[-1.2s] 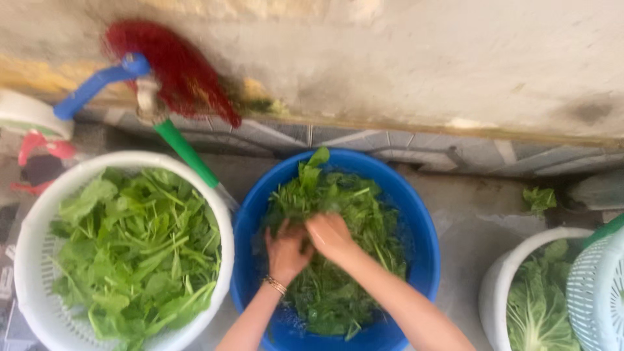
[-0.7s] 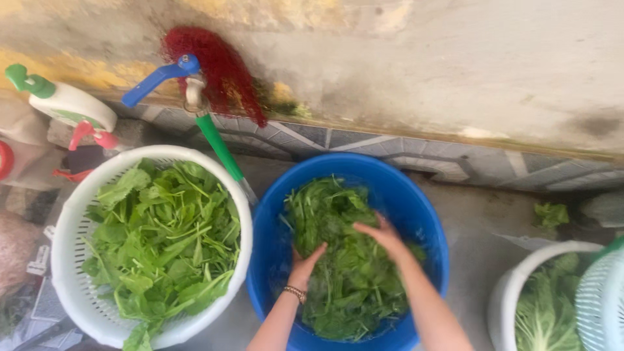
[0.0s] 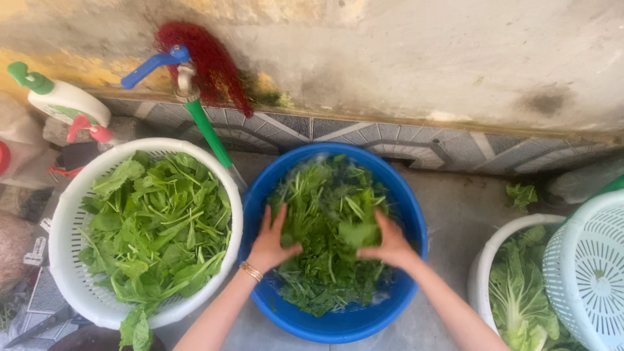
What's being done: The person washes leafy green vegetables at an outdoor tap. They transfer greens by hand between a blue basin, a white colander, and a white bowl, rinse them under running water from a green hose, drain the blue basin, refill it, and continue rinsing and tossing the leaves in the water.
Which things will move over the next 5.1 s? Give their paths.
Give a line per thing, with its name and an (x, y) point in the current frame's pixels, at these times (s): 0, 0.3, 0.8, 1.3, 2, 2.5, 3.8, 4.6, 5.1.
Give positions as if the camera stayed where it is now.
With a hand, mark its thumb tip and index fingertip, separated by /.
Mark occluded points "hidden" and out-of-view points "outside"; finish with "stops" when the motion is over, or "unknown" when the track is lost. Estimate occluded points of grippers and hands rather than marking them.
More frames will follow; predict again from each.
bunch of leafy greens: (329, 237) (328, 242) (331, 239) (329, 236) (326, 236) (328, 236) (330, 244) (331, 240) (331, 250)
short green hose: (209, 134) (209, 134) (209, 134) (209, 134) (222, 133) stops
left hand: (304, 250)/(283, 200) (292, 257)/(309, 233) (309, 264)/(302, 247) (210, 145)/(170, 130) (230, 142)/(224, 136) (228, 152)/(221, 135) (225, 170)/(221, 153) (231, 169)/(226, 151) (231, 170)/(225, 151)
right hand: (352, 258)/(371, 209) (345, 281)/(329, 235) (333, 240)/(329, 223) (302, 246)/(294, 229) (311, 281)/(307, 235) (329, 250)/(341, 220) (300, 205)/(301, 168) (322, 201)/(321, 172) (314, 249)/(321, 222)

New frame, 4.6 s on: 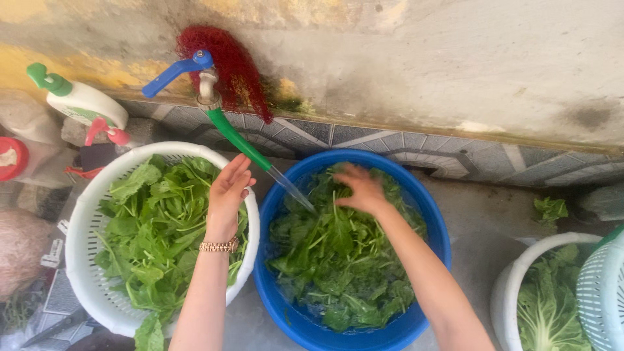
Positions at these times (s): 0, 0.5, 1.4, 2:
right hand: (338, 208)/(338, 178) (329, 257)/(336, 228) (341, 261)/(330, 230) (327, 248)/(325, 244)

